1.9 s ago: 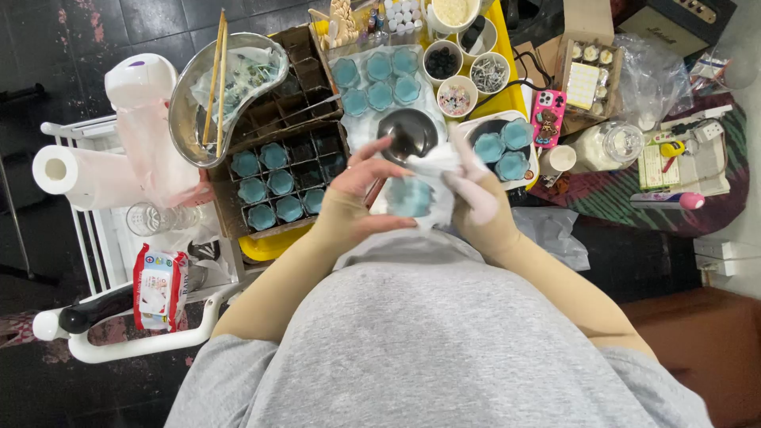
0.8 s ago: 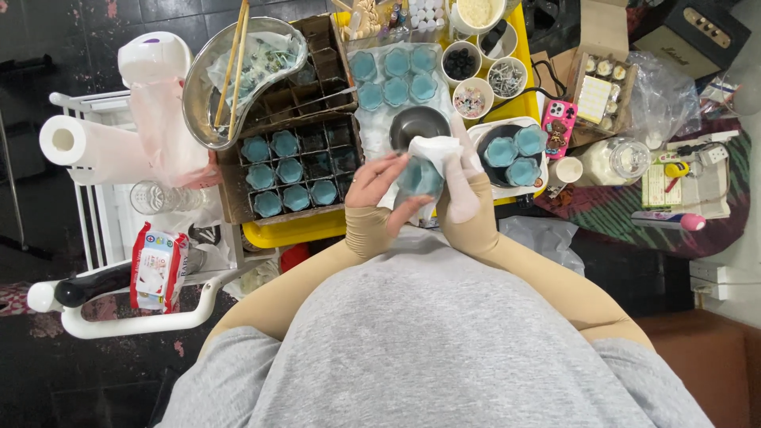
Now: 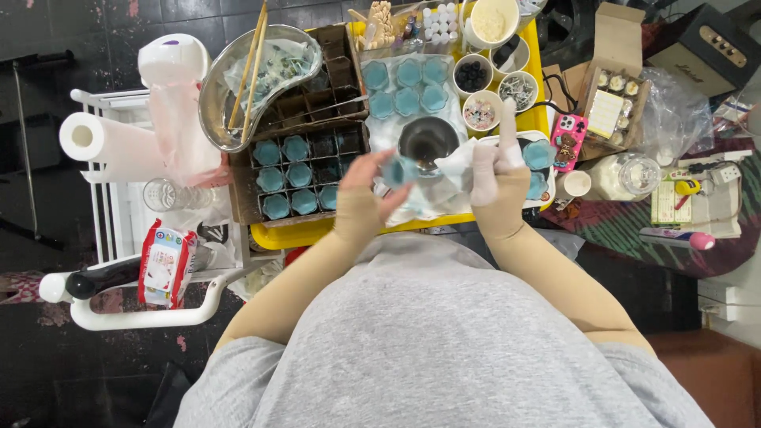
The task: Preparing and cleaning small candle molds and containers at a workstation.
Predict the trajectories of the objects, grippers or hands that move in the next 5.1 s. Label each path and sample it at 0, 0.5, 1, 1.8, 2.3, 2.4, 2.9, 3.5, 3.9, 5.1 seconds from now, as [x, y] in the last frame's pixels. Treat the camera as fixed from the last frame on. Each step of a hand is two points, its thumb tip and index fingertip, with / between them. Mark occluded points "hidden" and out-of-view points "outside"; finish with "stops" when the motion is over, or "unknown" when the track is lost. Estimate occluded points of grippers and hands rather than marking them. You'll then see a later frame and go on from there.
blue wax flower-shaped glass cup: [398, 172] [377, 133] [370, 126] stops
white paper towel sheet: [459, 164] [470, 185] [449, 181] [421, 197] [424, 202] [423, 196] [412, 190] [438, 205] stops
thin metal spatula: [331, 107] [331, 107] [331, 107] [331, 107] [331, 107] [331, 107] [331, 107] [340, 75] [332, 63] [559, 166]
left hand: [408, 186]/[393, 150] [385, 149]/[365, 104] [427, 177]/[418, 149] [395, 189]/[391, 188] [400, 212]/[405, 203] [392, 207]/[399, 201] [365, 194]/[367, 183] [317, 74]/[316, 78] [337, 67]/[330, 67] [475, 193]/[485, 154]
right hand: [480, 147]/[509, 105] [480, 185]/[501, 132] [463, 181]/[449, 160] [441, 211]/[431, 191] [436, 200]/[450, 201] [430, 192]/[440, 193] [414, 210]/[421, 197] [425, 226]/[431, 210] [449, 215]/[445, 198] [527, 174]/[527, 168]

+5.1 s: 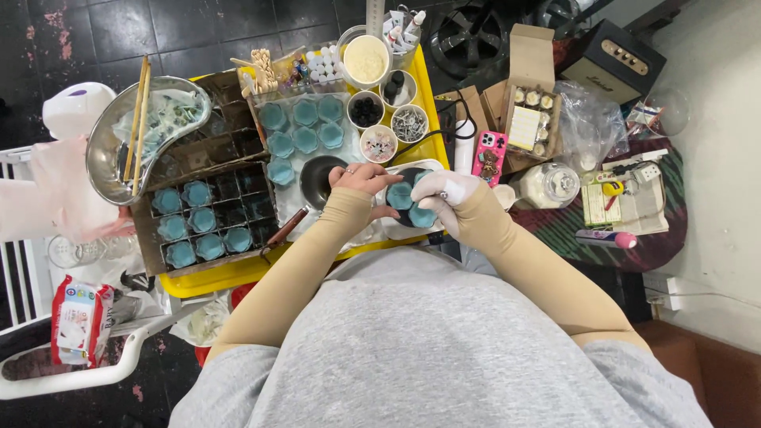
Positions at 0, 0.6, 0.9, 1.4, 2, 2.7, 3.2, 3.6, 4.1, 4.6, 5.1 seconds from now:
thin metal spatula: [433, 196] [405, 190] [403, 192] [391, 192] [401, 185] [399, 185] [412, 182] [413, 181] [414, 185] [418, 187] [395, 200]
right hand: [422, 201]/[419, 196] [398, 197]/[400, 194] [401, 197]/[402, 193] [391, 198]/[392, 194] [400, 187]/[403, 183] [397, 189]/[403, 185] [411, 181]/[414, 182] [412, 179]/[415, 177] [410, 181]/[416, 178] [417, 186]/[419, 182] [397, 201]/[392, 197]

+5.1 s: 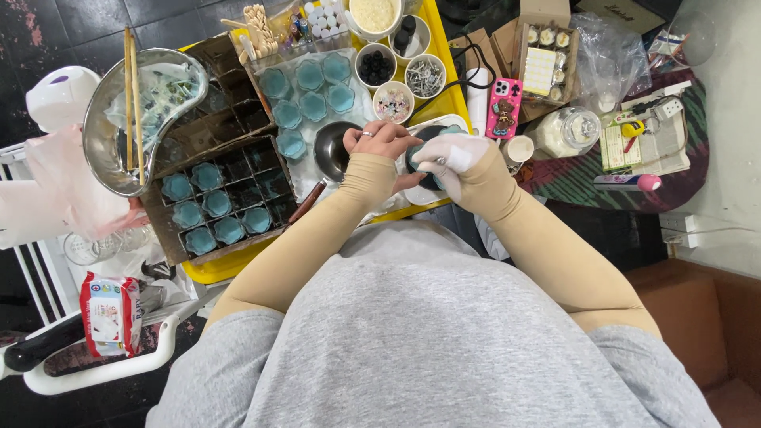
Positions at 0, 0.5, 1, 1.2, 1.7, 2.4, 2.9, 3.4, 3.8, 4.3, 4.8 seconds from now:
blue wax flower-shaped glass cup: [416, 158] [422, 157] [420, 154] [422, 156] [422, 158] [425, 159] [424, 156] [423, 154] [401, 156] [388, 160] [377, 156]
thin metal spatula: [434, 160] [443, 166] [429, 173] [438, 172] [441, 170] [455, 163] [454, 151] [468, 145] [451, 137] [442, 139] [415, 155]
left hand: [417, 182]/[418, 148] [417, 179]/[418, 146] [414, 184]/[419, 147] [416, 183]/[418, 147] [417, 182]/[419, 148] [419, 183]/[420, 149] [426, 180]/[419, 141] [426, 176]/[416, 142] [409, 181]/[393, 147] [399, 182]/[379, 149] [386, 174]/[367, 141]
right hand: [424, 165]/[420, 160] [435, 172]/[429, 168] [419, 178]/[413, 171] [428, 180]/[423, 173] [432, 178]/[424, 173] [451, 170]/[446, 166] [448, 151]/[443, 150] [480, 139]/[471, 137] [465, 124]/[457, 123] [462, 123]/[452, 128] [420, 145]/[413, 146]

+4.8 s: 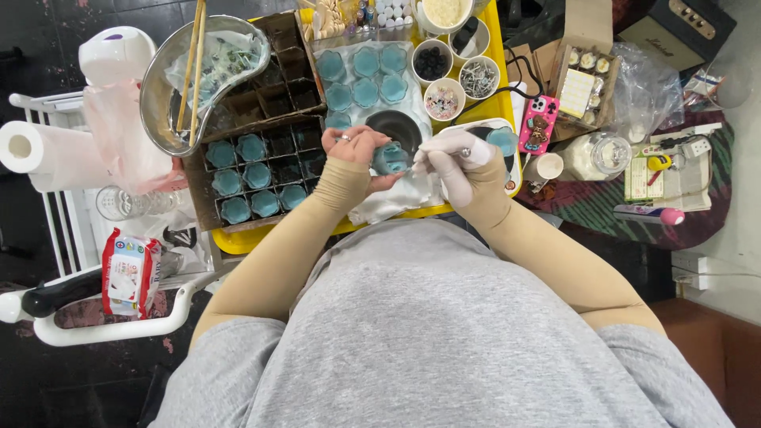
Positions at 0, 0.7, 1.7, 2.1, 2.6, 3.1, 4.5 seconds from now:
blue wax flower-shaped glass cup: [390, 158] [390, 150] [389, 148] [383, 150] [379, 144] [384, 145] [363, 133]
thin metal spatula: [428, 162] [435, 143] [435, 147] [434, 144] [437, 146] [423, 142] [434, 148]
left hand: [397, 177]/[383, 143] [366, 167]/[369, 132] [355, 154]/[370, 128] [354, 169]/[367, 135] [350, 161]/[363, 129] [352, 152]/[366, 131] [343, 128]/[353, 109]
right hand: [434, 153]/[428, 153] [453, 133]/[449, 133] [465, 152]/[456, 150] [463, 147]/[453, 150] [472, 145]/[461, 147] [436, 146]/[430, 147] [454, 146]/[445, 141]

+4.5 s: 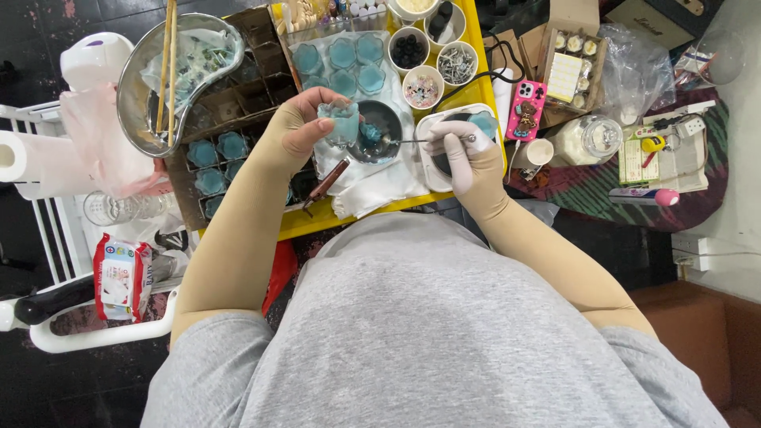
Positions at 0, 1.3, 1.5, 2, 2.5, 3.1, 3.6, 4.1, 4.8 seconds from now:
blue wax flower-shaped glass cup: [339, 124] [432, 131] [434, 130] [484, 122] stops
thin metal spatula: [426, 140] [407, 187] [410, 182] [426, 164] [417, 150] [417, 153] [432, 141] [426, 171] [456, 170]
left hand: [332, 124]/[343, 104] [414, 155]/[432, 127] [415, 153]/[436, 125] [391, 122]/[388, 92] [353, 189]/[332, 186] [372, 177]/[352, 186] stops
right hand: [446, 137]/[437, 132] [425, 199]/[411, 189] [426, 195]/[414, 185] [435, 181]/[428, 169] [425, 159]/[416, 146] [423, 162]/[415, 148] [443, 163]/[440, 147] [426, 209]/[414, 195] [472, 187]/[465, 176]

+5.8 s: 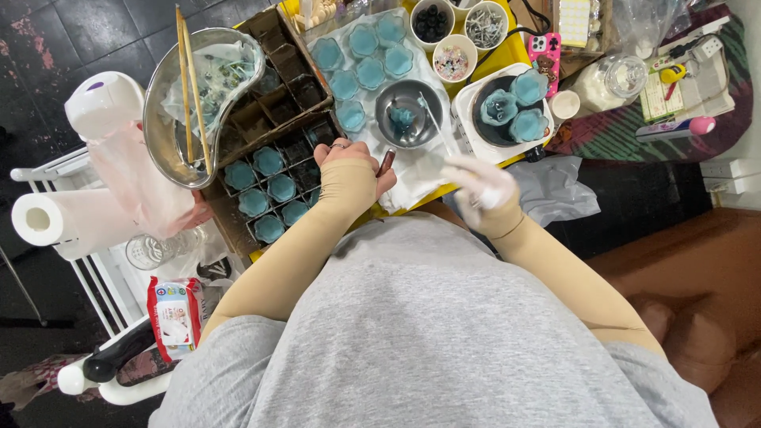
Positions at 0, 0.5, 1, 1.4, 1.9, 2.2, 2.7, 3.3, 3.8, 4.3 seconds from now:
thin metal spatula: [444, 139] [432, 157] [439, 173] [466, 177] [446, 158] [457, 171] [475, 158] [456, 173] [480, 160] [494, 148]
right hand: [457, 184]/[444, 171] [442, 200]/[428, 186] [450, 216]/[440, 206] [483, 203]/[475, 200] [450, 187]/[439, 175] [464, 199]/[453, 191] [498, 174]/[487, 166] [469, 198]/[454, 190] [508, 175]/[497, 167] [524, 139]/[511, 124]

